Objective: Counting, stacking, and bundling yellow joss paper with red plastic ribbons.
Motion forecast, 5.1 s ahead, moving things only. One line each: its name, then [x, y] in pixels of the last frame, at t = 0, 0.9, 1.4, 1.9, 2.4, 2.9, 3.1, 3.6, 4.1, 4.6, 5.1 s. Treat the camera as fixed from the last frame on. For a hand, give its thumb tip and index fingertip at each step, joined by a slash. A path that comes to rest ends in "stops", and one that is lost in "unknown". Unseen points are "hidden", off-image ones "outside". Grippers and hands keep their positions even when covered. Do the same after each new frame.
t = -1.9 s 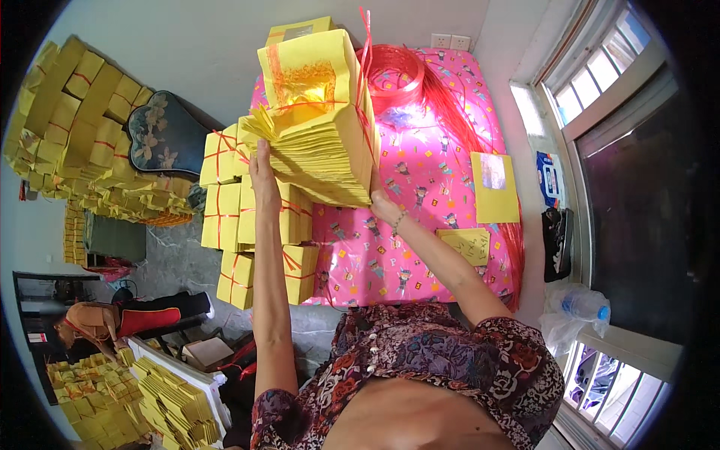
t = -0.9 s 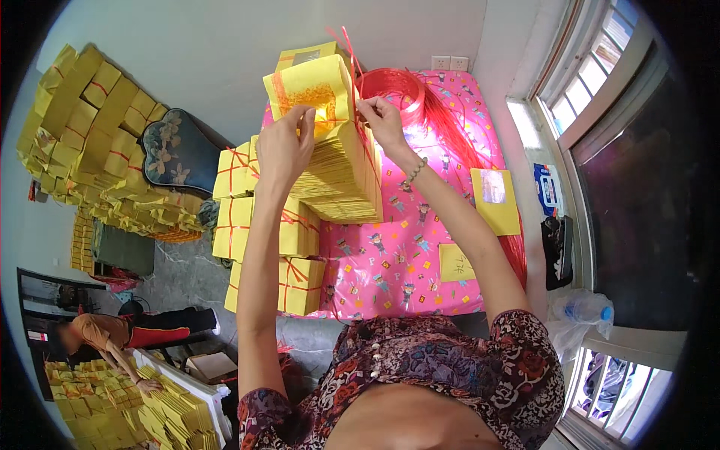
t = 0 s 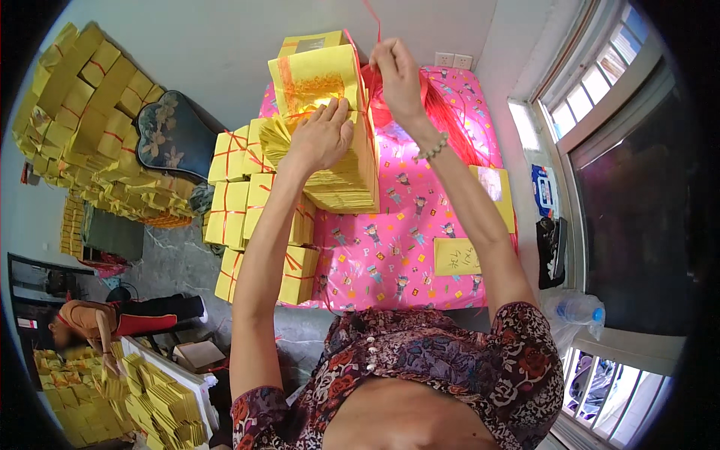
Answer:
red plastic ribbon: [369, 70] [378, 125] [392, 95] [386, 146] [401, 115] [407, 195] [405, 213] [428, 231] [435, 279] [359, 275] [343, 263]
right hand: [379, 50]/[375, 63] outside/[391, 6] [418, 90]/[407, 98] [376, 138]/[373, 131] [400, 116]/[405, 114] [430, 197]/[433, 203] [429, 219]/[439, 222] [467, 240]/[474, 237] [496, 276]/[491, 274] [405, 238]/[396, 235] [390, 271]/[382, 285]

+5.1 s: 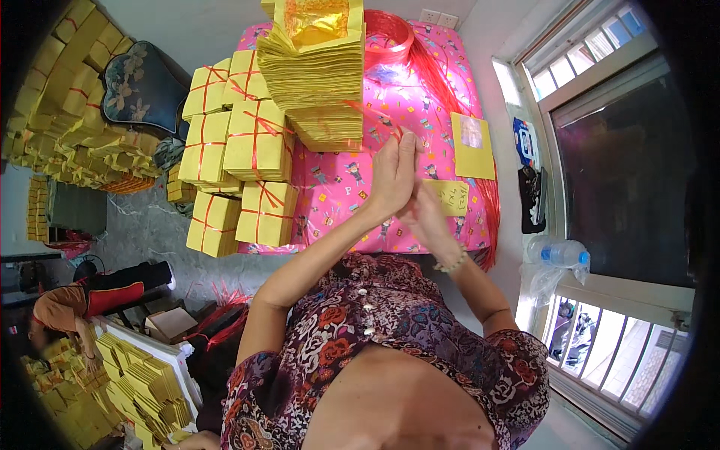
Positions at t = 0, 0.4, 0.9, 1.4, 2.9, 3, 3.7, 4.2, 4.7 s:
red plastic ribbon: [397, 135] [499, 133] [356, 221] [320, 217] [277, 411] [292, 400] [315, 393] hidden hidden
left hand: [410, 138]/[418, 152] [412, 184]/[432, 189] [352, 178]/[354, 190] [323, 221]/[323, 221] [267, 407]/[268, 407] [285, 411]/[284, 411] [320, 402]/[321, 400] [312, 398]/[311, 397] [252, 383]/[247, 385]
right hand: [416, 174]/[408, 190] [501, 146]/[493, 166] [366, 219]/[361, 228] [329, 226]/[318, 211] [277, 415]/[272, 414] [278, 417]/[273, 416] [261, 389]/[257, 388] [255, 385]/[251, 382] [245, 338]/[245, 335]

